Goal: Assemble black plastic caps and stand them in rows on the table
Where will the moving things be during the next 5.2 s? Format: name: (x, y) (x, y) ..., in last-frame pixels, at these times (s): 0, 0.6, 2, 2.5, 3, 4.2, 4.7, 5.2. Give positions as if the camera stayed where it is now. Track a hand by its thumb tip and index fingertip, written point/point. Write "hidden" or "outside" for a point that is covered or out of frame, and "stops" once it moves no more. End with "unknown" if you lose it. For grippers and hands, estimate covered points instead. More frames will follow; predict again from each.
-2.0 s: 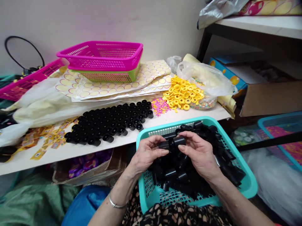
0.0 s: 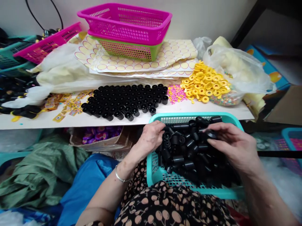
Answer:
black plastic cap: (211, 134) (217, 145) (184, 151) (97, 123) (99, 118) stops
black plastic cap: hidden hidden hidden hidden hidden (195, 137) (189, 141) (179, 141)
left hand: (163, 132)/(167, 134) (182, 141)/(185, 142) (187, 166)/(197, 149) (103, 124)/(96, 121) (119, 123)/(115, 120) (182, 149)/(187, 138) (186, 152)/(183, 133) (185, 148)/(182, 137)
right hand: (207, 139)/(209, 129) (215, 149)/(215, 141) (187, 162)/(189, 133) unknown

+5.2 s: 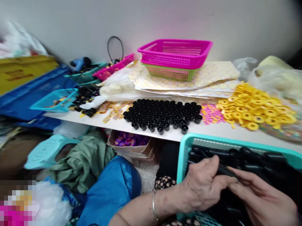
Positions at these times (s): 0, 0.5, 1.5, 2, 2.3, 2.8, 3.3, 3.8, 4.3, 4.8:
black plastic cap: (226, 171) (141, 132) (124, 124) stops
black plastic cap: hidden hidden hidden (229, 180) (260, 186) (262, 176) (263, 173) (271, 204) (274, 198) (267, 193)
black plastic cap insert: hidden hidden hidden hidden hidden (206, 147) (202, 151) (214, 161) (228, 173) (231, 183)
left hand: (232, 182)/(224, 166) (146, 131)/(138, 128) (148, 129)/(134, 125) (198, 160)/(203, 160) (205, 163)/(209, 161) (215, 157)/(210, 143) (212, 167)/(212, 158) (210, 177)/(211, 178) (255, 197)/(243, 183) (243, 197)/(249, 188)

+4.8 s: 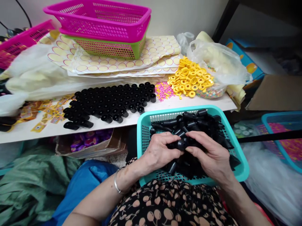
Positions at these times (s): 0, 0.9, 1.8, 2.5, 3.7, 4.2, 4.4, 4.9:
black plastic cap: (186, 143) (187, 148) (109, 133) (98, 134) (95, 122) stops
black plastic cap: hidden hidden hidden hidden (168, 135) (153, 143) (125, 140) (88, 131)
left hand: (181, 152)/(185, 144) (178, 152)/(182, 151) (114, 133)/(106, 128) (106, 124)/(95, 122) (172, 153)/(169, 142) (164, 151)/(158, 142) (134, 141)/(126, 135) (95, 130)/(74, 132)
right hand: (188, 149)/(188, 135) (182, 155)/(180, 140) (163, 148)/(163, 128) (164, 146)/(162, 147) (170, 140)/(169, 126) (153, 160)/(147, 139) (153, 154)/(148, 133) (128, 141)/(127, 142)

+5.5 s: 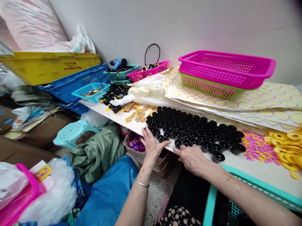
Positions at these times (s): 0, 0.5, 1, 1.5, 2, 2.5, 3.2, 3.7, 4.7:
black plastic cap: hidden hidden hidden hidden outside outside outside outside (178, 137)
left hand: (169, 140)/(146, 127) (168, 133)/(147, 121) (180, 139)/(161, 125) (240, 186)/(242, 195) (243, 214)/(243, 213) outside outside outside (181, 141)/(177, 136)
right hand: (181, 156)/(176, 152) (180, 149)/(173, 143) (230, 162)/(225, 162) outside outside outside outside outside (248, 212)/(237, 200)

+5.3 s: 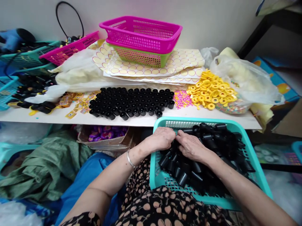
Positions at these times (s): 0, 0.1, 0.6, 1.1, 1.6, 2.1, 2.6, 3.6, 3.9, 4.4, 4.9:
black plastic cap: hidden hidden (191, 138) (196, 138) (201, 138) (198, 140) (194, 140) (114, 117) (117, 115) hidden hidden
black plastic cap insert: hidden hidden hidden (174, 134) (179, 134) (179, 129) hidden hidden hidden hidden hidden
black plastic cap insert: hidden hidden hidden hidden hidden hidden hidden hidden hidden (156, 137) (181, 147)
left hand: (167, 140)/(170, 141) (169, 143)/(171, 142) (175, 148)/(176, 145) (183, 145)/(184, 135) (183, 141)/(183, 130) (185, 133)/(183, 126) (190, 138)/(190, 132) (122, 115)/(117, 116) (125, 115)/(119, 118) (155, 118)/(160, 134) (178, 125)/(183, 140)
right hand: (182, 146)/(176, 144) (184, 146)/(179, 144) (194, 141)/(194, 133) (201, 140)/(198, 131) (202, 140)/(200, 131) (197, 145)/(199, 136) (191, 146)/(195, 136) (201, 156)/(196, 154) (198, 169)/(193, 166) (197, 159)/(196, 145) (194, 156)/(197, 142)

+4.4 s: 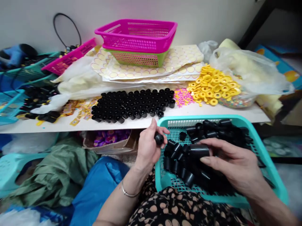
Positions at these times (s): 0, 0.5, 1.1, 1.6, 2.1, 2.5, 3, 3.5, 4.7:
black plastic cap: (199, 151) (199, 148) (198, 146) (125, 125) hidden hidden hidden hidden hidden
black plastic cap insert: (159, 139) (186, 147) hidden hidden hidden hidden hidden hidden hidden
black plastic cap: hidden hidden hidden hidden hidden (233, 148) (234, 145) (225, 144) (130, 127)
black plastic cap insert: hidden hidden hidden hidden hidden hidden (201, 140) (205, 144) hidden
left hand: (156, 119)/(163, 135) (181, 124)/(188, 140) (198, 138)/(194, 127) (132, 125)/(126, 122) (143, 119)/(136, 115) (188, 132)/(190, 134) (203, 146)/(203, 139) (214, 156)/(218, 149) (137, 127)/(130, 124)
right hand: (203, 159)/(202, 144) (200, 156)/(203, 141) (196, 151)/(197, 140) (222, 146)/(222, 135) (218, 155)/(210, 147) (229, 152)/(228, 138) (236, 152)/(238, 138) (229, 152)/(231, 138) unknown

